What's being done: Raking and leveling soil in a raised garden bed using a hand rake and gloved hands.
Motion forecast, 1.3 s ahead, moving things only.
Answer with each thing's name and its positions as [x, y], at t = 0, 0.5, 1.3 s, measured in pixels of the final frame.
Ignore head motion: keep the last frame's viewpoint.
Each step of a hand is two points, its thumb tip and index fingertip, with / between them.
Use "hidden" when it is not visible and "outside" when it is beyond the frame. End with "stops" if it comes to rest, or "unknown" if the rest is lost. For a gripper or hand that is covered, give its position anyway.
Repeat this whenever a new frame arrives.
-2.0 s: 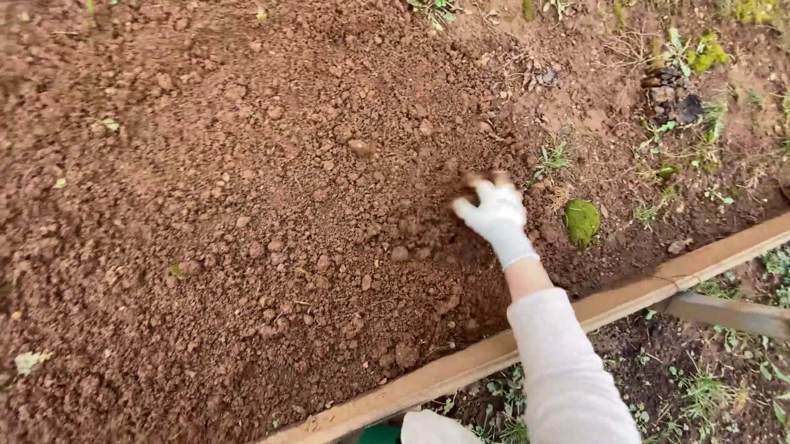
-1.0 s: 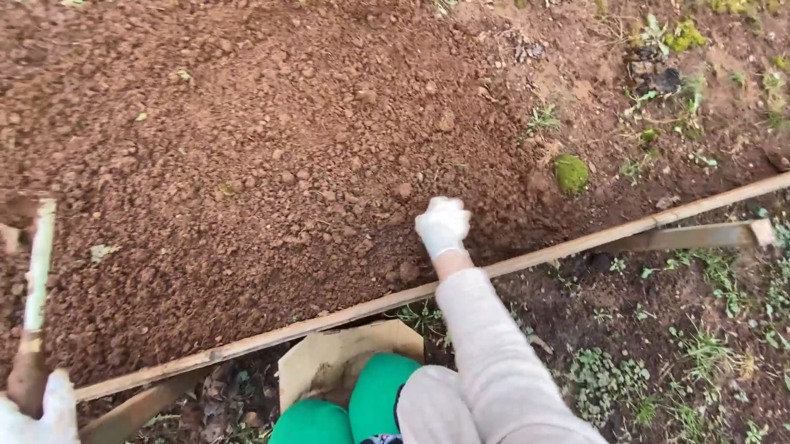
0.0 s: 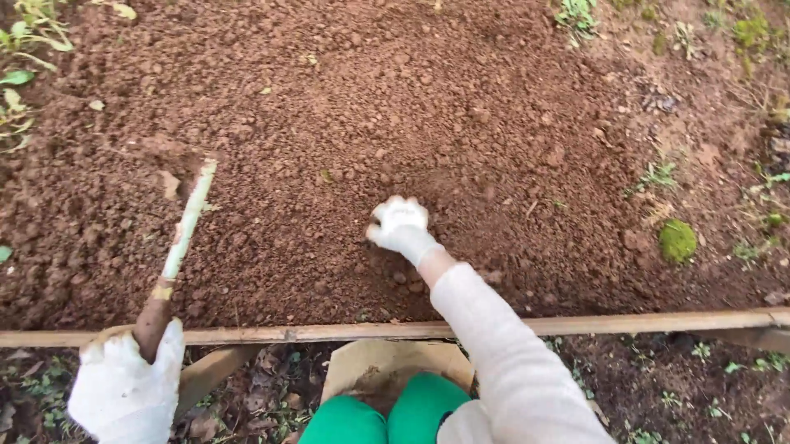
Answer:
left hand: [176, 328]/[134, 343] [183, 326]/[136, 350] [181, 325]/[151, 353]
right hand: [369, 227]/[381, 220] [324, 220]/[332, 212] [225, 263]/[242, 255]

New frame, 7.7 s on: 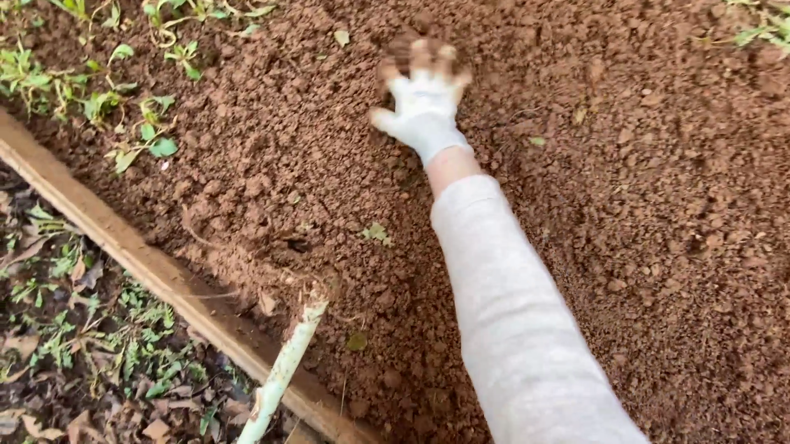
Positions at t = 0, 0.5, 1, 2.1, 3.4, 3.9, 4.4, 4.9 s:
hand rake with pale green shaft and brown handle: hidden [312, 385] [160, 275] [163, 189] [153, 191] [151, 188] [162, 209] [164, 247]
right hand: [374, 118]/[386, 70] [284, 183]/[295, 138] [325, 253]/[335, 215] [234, 204]/[221, 176] [474, 152]/[503, 135] [682, 201]/[720, 216] [616, 167]/[612, 151] [632, 126]/[649, 88]

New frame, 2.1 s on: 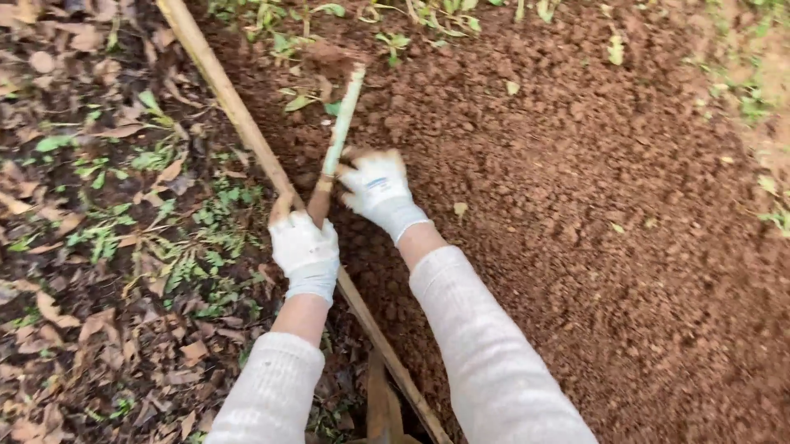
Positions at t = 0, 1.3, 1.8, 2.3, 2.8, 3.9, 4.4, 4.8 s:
hand rake with pale green shaft and brown handle: [336, 146] [326, 144] [321, 139] [285, 150] [262, 182] [326, 144] [342, 166] [397, 191]
left hand: [320, 217]/[299, 212] [319, 219]/[294, 213] [313, 214]/[288, 214] [277, 222]/[274, 200] [271, 216]/[263, 203] [317, 217]/[295, 208] [310, 221]/[288, 209] [356, 238]/[336, 231]
right hand: [374, 178]/[377, 152] [599, 223]/[618, 218] [716, 309]/[731, 327] [677, 270]/[675, 257] [687, 244]/[706, 223] [549, 273]/[535, 261] [316, 380]/[325, 364] [495, 287]/[497, 269]

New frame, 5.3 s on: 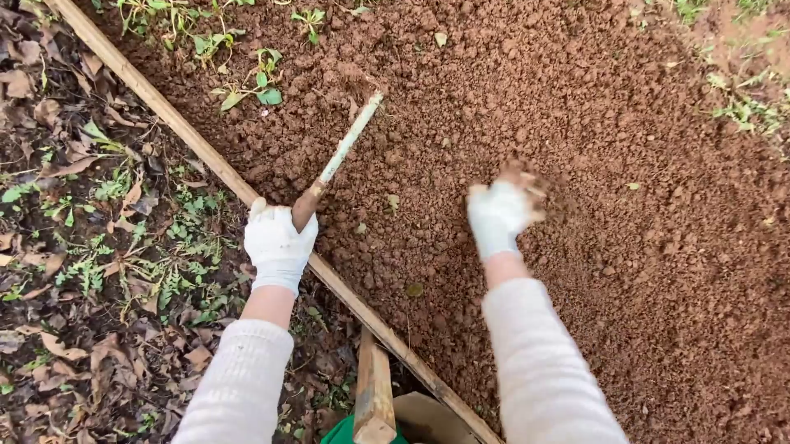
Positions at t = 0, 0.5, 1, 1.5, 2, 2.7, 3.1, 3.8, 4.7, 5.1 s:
hand rake with pale green shaft and brown handle: [336, 162] [333, 154] [337, 155] [428, 221] [476, 330] [480, 336] [481, 336] [475, 342] [483, 342] [481, 331]
left hand: [312, 212]/[289, 216] [308, 210]/[287, 212] [312, 213]/[287, 218] [388, 287]/[348, 288] [432, 394]/[385, 390] [434, 393]/[382, 385] [431, 389]/[379, 383] [436, 411]/[389, 411] [441, 394]/[405, 387] [445, 384]/[405, 374]
right hand: [487, 187]/[509, 176] [379, 227]/[369, 210] [434, 321]/[418, 303] [553, 408]/[570, 393] outside outside outside/[541, 437] outside outside outside

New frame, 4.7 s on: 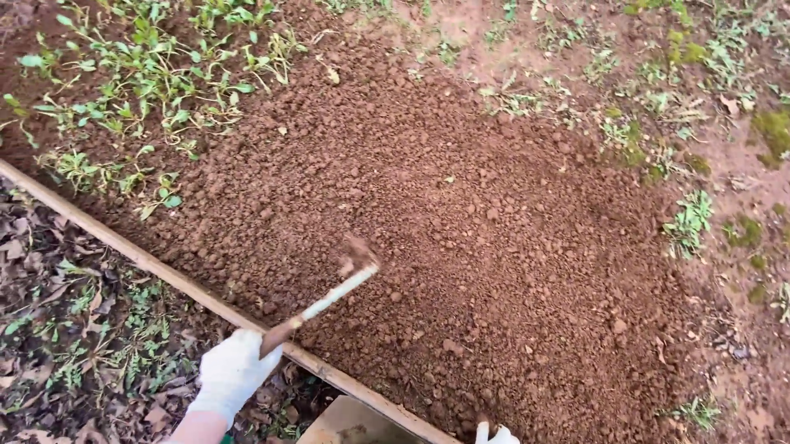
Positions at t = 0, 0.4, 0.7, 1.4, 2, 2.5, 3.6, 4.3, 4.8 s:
hand rake with pale green shaft and brown handle: [316, 308] [315, 303] [318, 304] [322, 296] [345, 320] outside [509, 370] outside outside
left hand: [281, 349]/[259, 353] [286, 342]/[262, 346] [286, 345]/[256, 347] [294, 338]/[266, 347] [300, 367]/[269, 360] outside outside outside outside
right hand: [482, 415]/[499, 423] [487, 416]/[499, 428] [485, 419]/[495, 431] [489, 416]/[494, 431] outside unknown

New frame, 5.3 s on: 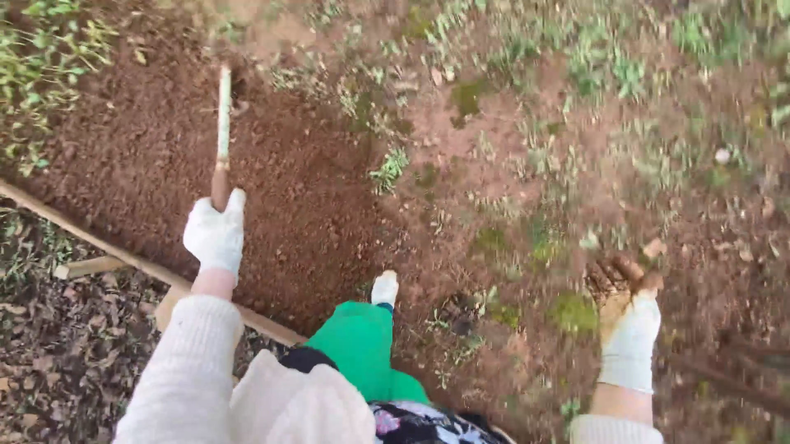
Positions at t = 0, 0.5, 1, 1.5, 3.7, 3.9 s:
hand rake with pale green shaft and brown handle: [223, 138] [206, 132] [229, 191] [247, 157] [379, 187] [375, 215]
left hand: [239, 192]/[228, 211] [248, 183]/[252, 211] [283, 240]/[286, 248] [314, 213]/[272, 213] [387, 201]/[384, 212] [385, 232]/[384, 239]
right hand: [661, 273]/[618, 258] [659, 143]/[620, 147] [477, 55]/[464, 67] [381, 86]/[366, 87] [364, 177]/[369, 180] [365, 201]/[366, 210]

